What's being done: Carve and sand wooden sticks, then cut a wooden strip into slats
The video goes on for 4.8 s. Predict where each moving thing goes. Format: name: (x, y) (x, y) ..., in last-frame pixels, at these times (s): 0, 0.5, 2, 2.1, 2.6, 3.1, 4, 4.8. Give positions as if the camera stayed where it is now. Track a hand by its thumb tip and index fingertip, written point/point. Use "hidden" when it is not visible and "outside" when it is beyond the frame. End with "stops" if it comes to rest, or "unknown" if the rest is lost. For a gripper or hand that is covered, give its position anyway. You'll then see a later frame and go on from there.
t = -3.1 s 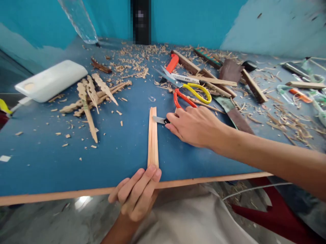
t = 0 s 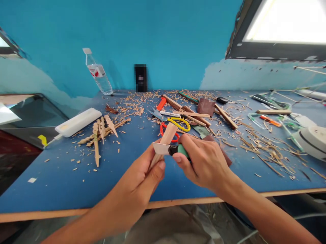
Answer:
flat wooden strip: (162, 149) (157, 165) (124, 160) (136, 158) (139, 143) (136, 157) (149, 164) (149, 164)
green and black utility knife: (182, 150) (177, 153) (223, 108) (213, 114) (207, 111) (210, 116) (210, 124) (210, 124)
white marker pen: (170, 114) (170, 114) (170, 114) (170, 114) (170, 114) (170, 114) (170, 114) (162, 114)
thin pale wooden slat: (195, 114) (195, 114) (195, 114) (195, 114) (195, 114) (195, 114) (186, 110) (192, 117)
left hand: (166, 157)/(166, 158) (171, 159)/(171, 165) (128, 159)/(124, 144) (142, 155)/(138, 138) (140, 156)/(152, 141) (141, 148)/(150, 142) (120, 145)/(132, 137) (151, 128)/(156, 128)
right hand: (173, 155)/(182, 155) (170, 141)/(178, 145) (210, 115)/(217, 121) (203, 118)/(210, 123) (204, 119)/(209, 114) (208, 120)/(210, 118) (192, 115)/(196, 118) (159, 116)/(161, 112)

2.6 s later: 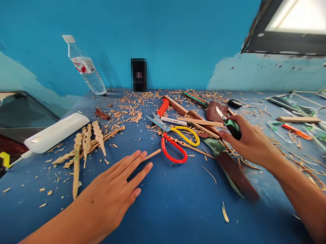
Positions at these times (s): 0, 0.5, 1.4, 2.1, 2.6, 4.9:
flat wooden strip: (133, 166) (129, 187) (147, 197) stops
green and black utility knife: (233, 127) (231, 132) (241, 152) stops
white marker pen: (174, 121) (174, 121) (174, 121) (165, 120) (184, 111) hidden
thin pale wooden slat: (204, 122) (204, 122) (194, 117) (201, 126) (207, 133) (207, 133)
left hand: (135, 185)/(152, 165) (136, 174)/(150, 162) (108, 171)/(124, 158) (150, 144)/(157, 142) (175, 166)/(173, 159) (67, 164)/(64, 173)
right hand: (220, 132)/(225, 125) (223, 131)/(224, 128) (202, 125)/(206, 127) (160, 123)/(163, 118) (177, 115)/(175, 118) unknown

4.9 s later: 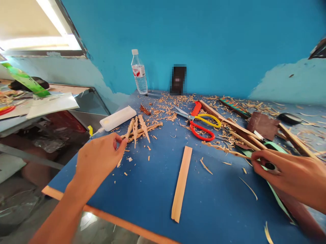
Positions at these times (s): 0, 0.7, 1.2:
white marker pen: hidden (276, 174) (240, 207)
carved wooden stick with holes: hidden (224, 152) (209, 164)
left hand: (128, 139)/(123, 145) (158, 156)/(155, 144) (208, 151)/(205, 149)

